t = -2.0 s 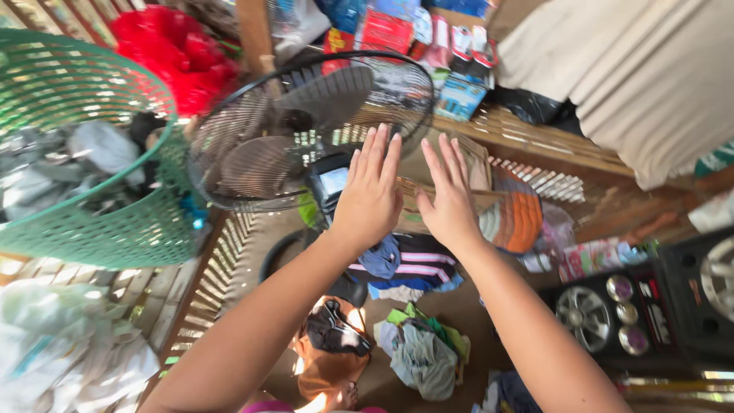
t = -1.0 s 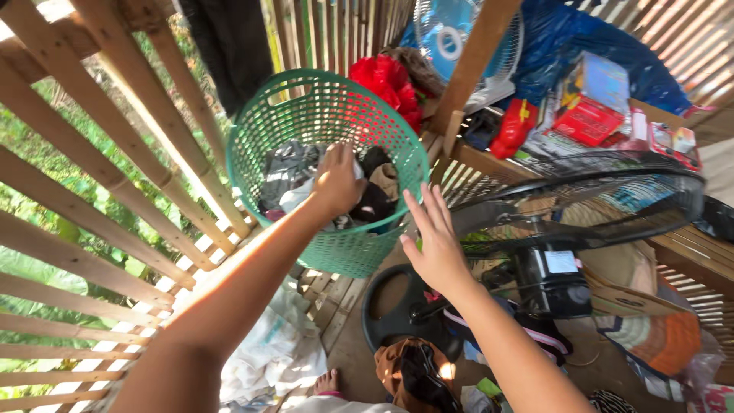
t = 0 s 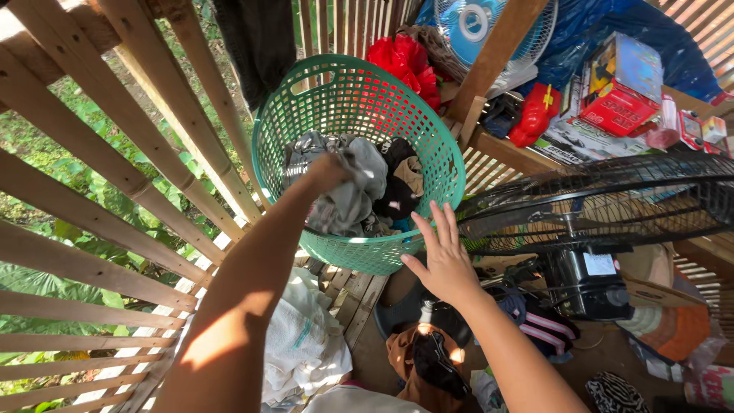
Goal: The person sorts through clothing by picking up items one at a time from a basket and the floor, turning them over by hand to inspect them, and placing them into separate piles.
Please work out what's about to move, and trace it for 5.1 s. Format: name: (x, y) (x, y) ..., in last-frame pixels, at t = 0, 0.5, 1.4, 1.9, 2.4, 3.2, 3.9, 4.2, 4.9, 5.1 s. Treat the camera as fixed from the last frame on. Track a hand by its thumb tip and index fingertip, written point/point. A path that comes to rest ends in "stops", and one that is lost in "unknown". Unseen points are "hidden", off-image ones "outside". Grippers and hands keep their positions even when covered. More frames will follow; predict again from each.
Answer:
green and white leaf-print garment: (350, 189) (363, 168) (434, 101) (535, 111) (680, 137) (595, 291) (579, 360) (559, 338) (565, 377) (586, 393)
left hand: (352, 176)/(344, 170) (371, 108)/(369, 91) outside (525, 79)/(503, 54) (530, 188)/(538, 158) outside (709, 378)/(690, 362) outside (679, 379)/(664, 351) outside/(667, 408)
right hand: (402, 257)/(415, 214) (404, 252)/(411, 214) (562, 63)/(515, 46) outside outside outside/(701, 335) outside (582, 412)/(579, 392) outside/(714, 410) outside

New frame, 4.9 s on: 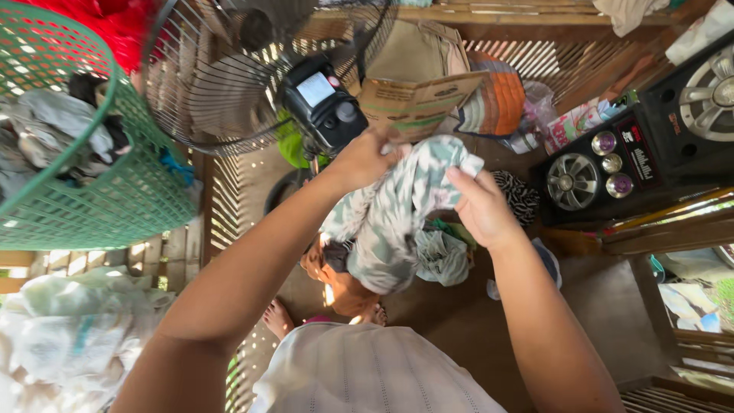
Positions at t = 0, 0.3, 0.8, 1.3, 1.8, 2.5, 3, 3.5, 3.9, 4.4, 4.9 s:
green and white leaf-print garment: (396, 212) (422, 213) (420, 245) (372, 266) (347, 265) (329, 287) stops
light grey shirt with blue trim: (11, 172) (11, 172) (11, 172) (11, 172) (11, 172) (11, 172) (11, 172) (11, 172) (22, 176) (16, 176) outside
left hand: (408, 153)/(402, 135) (436, 194)/(436, 184) (358, 243)/(362, 232) (340, 252)/(336, 244) (336, 249)/(322, 234) (274, 213)/(246, 186) (112, 153)/(40, 95) outside (43, 195)/(43, 198) (47, 173)/(44, 176) outside
right hand: (452, 174)/(436, 161) (477, 175)/(461, 159) (471, 220)/(463, 213) (403, 246)/(407, 236) (382, 241)/(382, 219) (305, 222)/(291, 179) (146, 185)/(98, 123) outside outside outside (15, 184)/outside

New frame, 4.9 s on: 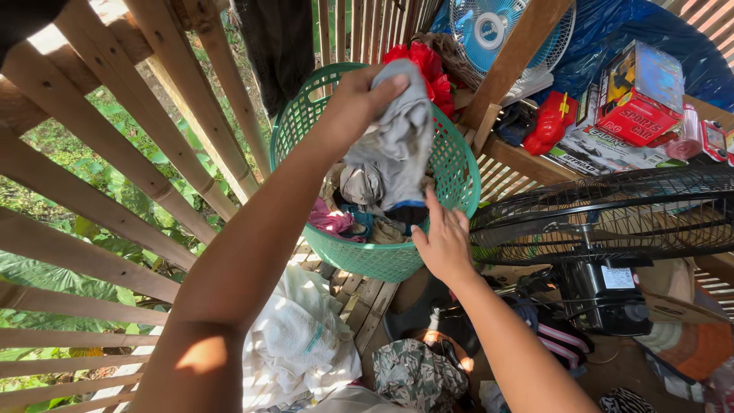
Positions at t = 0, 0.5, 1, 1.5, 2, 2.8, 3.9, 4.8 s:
light grey shirt with blue trim: (392, 138) (436, 123) (494, 186) (576, 190) (595, 275) outside outside outside
left hand: (402, 81)/(409, 86) (409, 98)/(402, 43) (420, 162)/(414, 125) (469, 211)/(467, 206) (603, 232)/(627, 228) (686, 351)/(671, 347) (623, 380)/(644, 387) (561, 346)/(583, 367)
right hand: (413, 229)/(432, 187) (514, 166)/(508, 153) (635, 179)/(597, 131) (598, 241)/(673, 184) (632, 263)/outside outside outside/(621, 412) outside/(693, 401)

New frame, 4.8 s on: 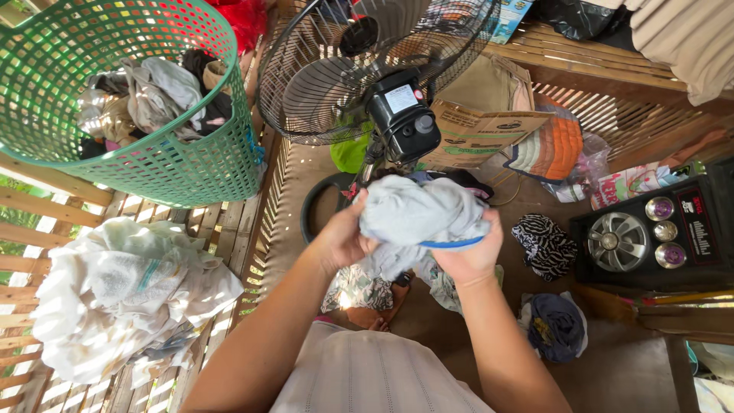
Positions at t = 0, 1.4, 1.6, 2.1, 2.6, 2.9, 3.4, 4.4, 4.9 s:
light grey shirt with blue trim: (419, 220) (396, 214) (375, 206) (353, 205) (380, 193) (393, 171) (386, 157) (356, 185) (384, 203)
left hand: (364, 192)/(390, 203) (356, 255)/(349, 230) (332, 228)/(348, 198) (371, 162)/(358, 167) (355, 92)/(360, 123) (337, 81)/(392, 124) (387, 107)/(399, 112) (278, 55)/(265, 47) (342, 122)/(340, 123)
right hand: (482, 208)/(442, 182) (420, 199)/(413, 202) (403, 217)/(417, 213) (412, 223)/(422, 218) (442, 120)/(394, 120) (455, 108)/(404, 90) (446, 129)/(426, 99) (420, 224)/(438, 227) (454, 144)/(406, 145)

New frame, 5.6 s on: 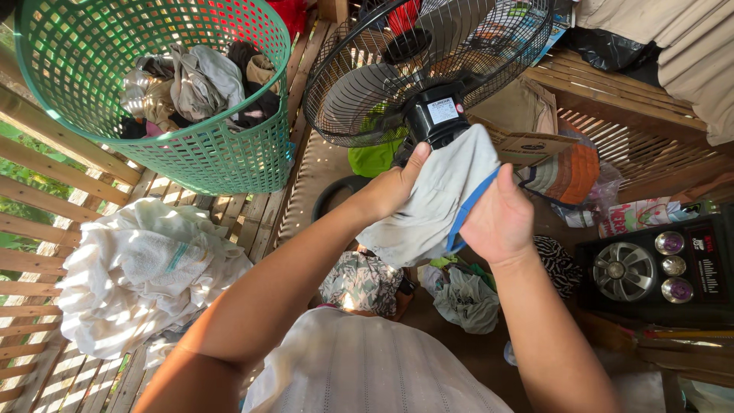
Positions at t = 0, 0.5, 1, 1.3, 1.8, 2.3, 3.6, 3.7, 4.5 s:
light grey shirt with blue trim: (436, 201) (442, 195) (385, 172) (420, 208) (461, 218) (542, 283) (525, 255) (458, 288) (458, 288)
left hand: (421, 148)/(418, 186) (435, 166)/(447, 156) (345, 89)/(352, 74) (314, 92)/(305, 83) (393, 151)/(400, 144) (511, 228)/(510, 217) (510, 253)/(520, 240) (509, 251)/(519, 237) (519, 183)/(533, 155)
right hand: (514, 162)/(456, 135) (483, 195)/(478, 169) (456, 248)/(466, 240) (531, 220)/(548, 225) (570, 238)/(585, 242) (606, 291)/(618, 285) (538, 287)/(550, 269) (537, 285)/(550, 266) (554, 216)/(572, 181)

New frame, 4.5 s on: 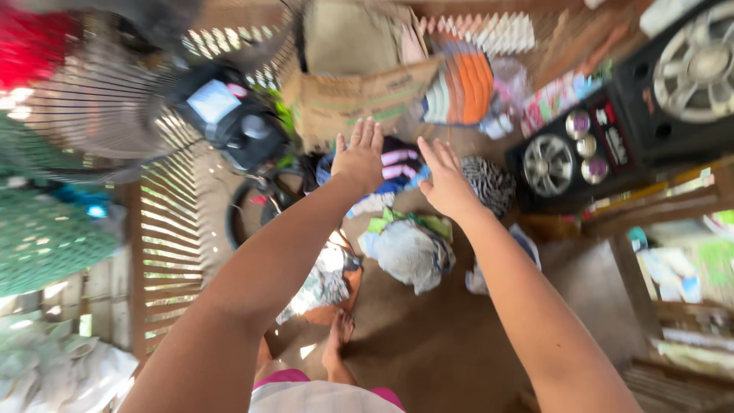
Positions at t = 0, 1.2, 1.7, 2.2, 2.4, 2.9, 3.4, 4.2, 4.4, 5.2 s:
left hand: (372, 161)/(375, 122) outside outside outside outside outside outside outside outside outside
right hand: (421, 184)/(422, 139) outside outside outside outside outside outside outside outside unknown

